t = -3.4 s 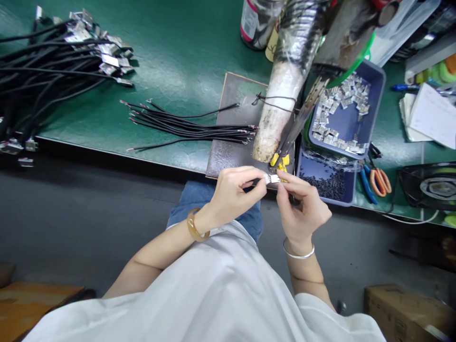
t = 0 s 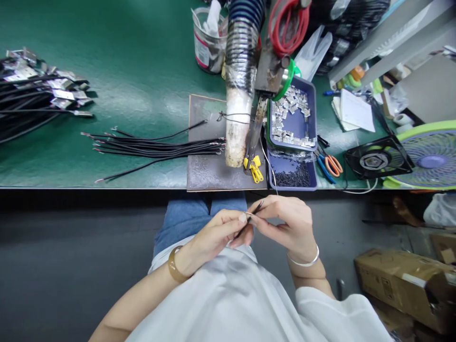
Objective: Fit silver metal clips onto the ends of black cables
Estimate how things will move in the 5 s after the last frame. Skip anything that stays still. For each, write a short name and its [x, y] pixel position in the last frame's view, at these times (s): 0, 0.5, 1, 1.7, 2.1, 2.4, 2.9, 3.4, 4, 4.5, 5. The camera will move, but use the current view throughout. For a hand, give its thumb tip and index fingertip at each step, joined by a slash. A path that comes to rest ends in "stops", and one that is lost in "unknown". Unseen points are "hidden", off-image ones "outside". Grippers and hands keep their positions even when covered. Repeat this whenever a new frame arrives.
black cable: [246, 223] [238, 215] [242, 213] [251, 221] [237, 209] [229, 191] [233, 192] [234, 198] [231, 188] [229, 193] [228, 186]
silver metal clip: hidden hidden hidden hidden hidden hidden [259, 183] [254, 190] [247, 187] [245, 185] [248, 178]
thin silver solder wire: [269, 166] [279, 153] [283, 156] [308, 121] [282, 128] [299, 116] [266, 160] [265, 160] stops
left hand: [253, 220]/[249, 242] [246, 215]/[246, 213] [252, 213]/[246, 219] [264, 223]/[258, 224] [252, 212]/[249, 212] [244, 191]/[243, 191] [254, 188]/[249, 191] [254, 199]/[253, 199] [250, 185]/[244, 190] [245, 194]/[246, 195] [245, 182]/[244, 187]
right hand: [252, 219]/[256, 228] [286, 162]/[286, 164] [291, 163]/[291, 166] [309, 142]/[314, 147] [286, 133]/[293, 133] [312, 132]/[309, 135] [261, 189]/[259, 190] [261, 186]/[262, 189] [254, 192]/[255, 192] [253, 188]/[253, 188] [258, 187]/[260, 186]

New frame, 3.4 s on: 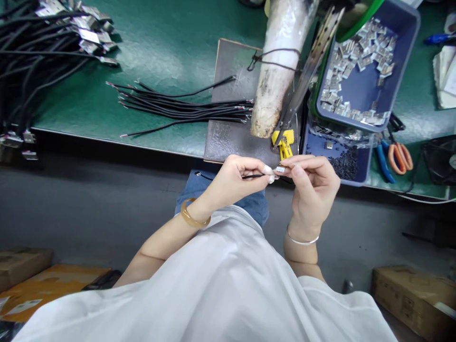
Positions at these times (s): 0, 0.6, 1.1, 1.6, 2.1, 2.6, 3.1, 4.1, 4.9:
black cable: [252, 176] [251, 163] [248, 169] [247, 160] [250, 156] [249, 154] [249, 153] [248, 177] [243, 176]
silver metal clip: [280, 170] [272, 165] [269, 162] [274, 154] [278, 152] [278, 149] [276, 148] [277, 172] [270, 168]
thin silver solder wire: [304, 132] [302, 133] [298, 133] [299, 131] [303, 128] [303, 123] [301, 129] [298, 139] [302, 140]
left hand: [277, 181]/[275, 181] [276, 163]/[267, 168] [267, 174]/[268, 175] [269, 159]/[268, 164] [269, 155]/[268, 163] [268, 153]/[273, 158] [270, 151]/[275, 154] [276, 174]/[272, 186] [264, 175]/[270, 176]
right hand: [290, 166]/[290, 170] [279, 172]/[281, 173] [279, 168]/[279, 167] [285, 167]/[288, 166] [276, 164]/[280, 166] [277, 159]/[280, 162] [275, 159]/[277, 159] [286, 166]/[289, 167] [269, 172]/[270, 176]

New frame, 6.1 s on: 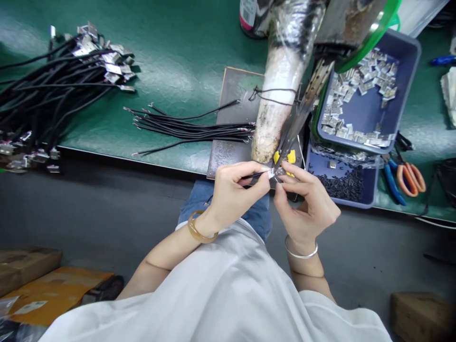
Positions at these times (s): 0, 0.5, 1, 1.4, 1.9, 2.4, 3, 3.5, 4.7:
black cable: [252, 177] [230, 178] [43, 48] hidden hidden hidden hidden hidden hidden
black cable: hidden hidden hidden hidden [170, 107] [135, 104] [167, 81] hidden [245, 193]
bunch of bare-ended black cables: [192, 128] [192, 128] [192, 128] [191, 129] [186, 130] [182, 131] [192, 130] stops
silver metal clip: [277, 172] [255, 176] [75, 44] hidden hidden hidden hidden hidden hidden
silver metal clip: hidden hidden hidden hidden [334, 170] [323, 173] [318, 168] [348, 174] [283, 181]
left hand: [266, 175]/[272, 178] [241, 175]/[248, 178] [116, 51]/[100, 41] [233, 146]/[235, 149] [227, 134]/[230, 139] [239, 128]/[239, 130] [203, 55]/[185, 56] [132, 29]/[159, 39] [271, 190]/[271, 194]

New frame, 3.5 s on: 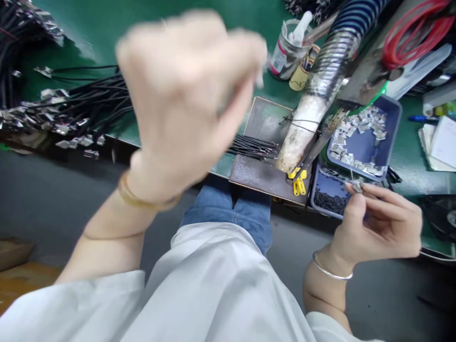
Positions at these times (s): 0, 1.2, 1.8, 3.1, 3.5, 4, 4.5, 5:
black cable: hidden [275, 192] [275, 188] [278, 184] stops
silver metal clip: [356, 187] [301, 189] [293, 189] [297, 186] [295, 183] stops
left hand: [248, 77]/[249, 80] [289, 196]/[288, 199] [288, 194]/[287, 196] [289, 188]/[290, 194] [286, 183]/[289, 187] [290, 181]/[291, 188] [287, 185]/[288, 191] [289, 181]/[292, 186]
right hand: [352, 192]/[357, 196] [302, 199]/[306, 200] [299, 199]/[304, 199] [297, 192]/[298, 192] [294, 190]/[295, 191] [294, 188]/[296, 190] [293, 193]/[299, 194] [294, 187]/[296, 189]

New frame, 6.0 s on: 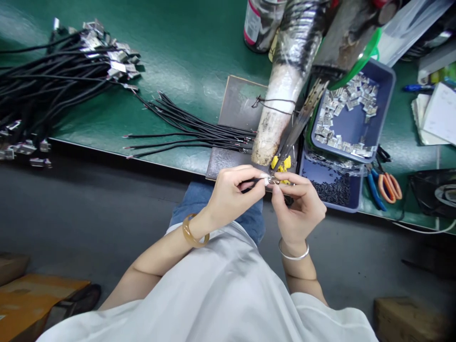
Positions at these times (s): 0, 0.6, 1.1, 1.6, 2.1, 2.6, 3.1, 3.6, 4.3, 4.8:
black cable: [249, 182] [249, 184] [251, 192] [254, 197] [256, 194] [257, 195] [255, 195] [247, 192] [253, 182] [250, 184]
silver metal clip: [274, 181] [273, 179] [276, 190] [282, 199] [277, 180] [280, 182] [278, 182] [276, 192] [272, 178] [271, 182]
thin silver solder wire: hidden hidden [325, 163] [312, 151] hidden hidden hidden [296, 164] hidden hidden
left hand: [265, 181]/[268, 188] [267, 179]/[272, 183] [269, 194]/[269, 202] [279, 202]/[275, 208] [264, 194]/[260, 200] [266, 196]/[264, 201] [265, 196]/[261, 202] [266, 192]/[272, 192] [265, 179]/[272, 181] [263, 181]/[269, 185]
right hand: [273, 188]/[276, 191] [272, 184]/[274, 188] [351, 193]/[342, 192] [319, 170]/[321, 175] [281, 187]/[277, 189] [282, 189]/[278, 193] [275, 189]/[274, 197] [286, 191]/[282, 185] [278, 184]/[280, 185] [272, 189]/[273, 191]

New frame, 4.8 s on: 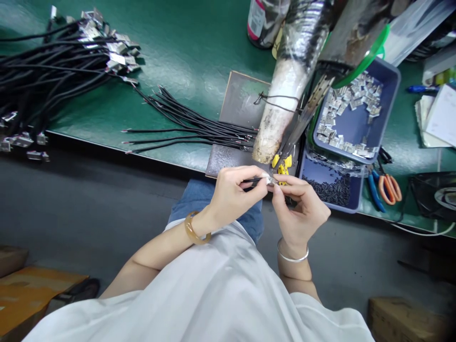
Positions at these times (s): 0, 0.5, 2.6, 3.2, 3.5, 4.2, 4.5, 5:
black cable: [250, 181] [239, 209] [233, 201] [250, 187] [250, 195] [251, 196] [249, 193] [248, 185]
silver metal clip: hidden hidden hidden [287, 185] [273, 183] [268, 185] [271, 182] [275, 181]
thin silver solder wire: hidden [296, 183] hidden [305, 155] hidden hidden hidden hidden
left hand: [264, 179]/[270, 183] [247, 260]/[249, 260] [248, 206]/[244, 205] [275, 189]/[265, 194] [279, 195]/[272, 196] [268, 196]/[270, 199] [273, 190]/[265, 199] [270, 186]/[266, 191]
right hand: [272, 188]/[273, 189] [269, 226]/[271, 230] unknown

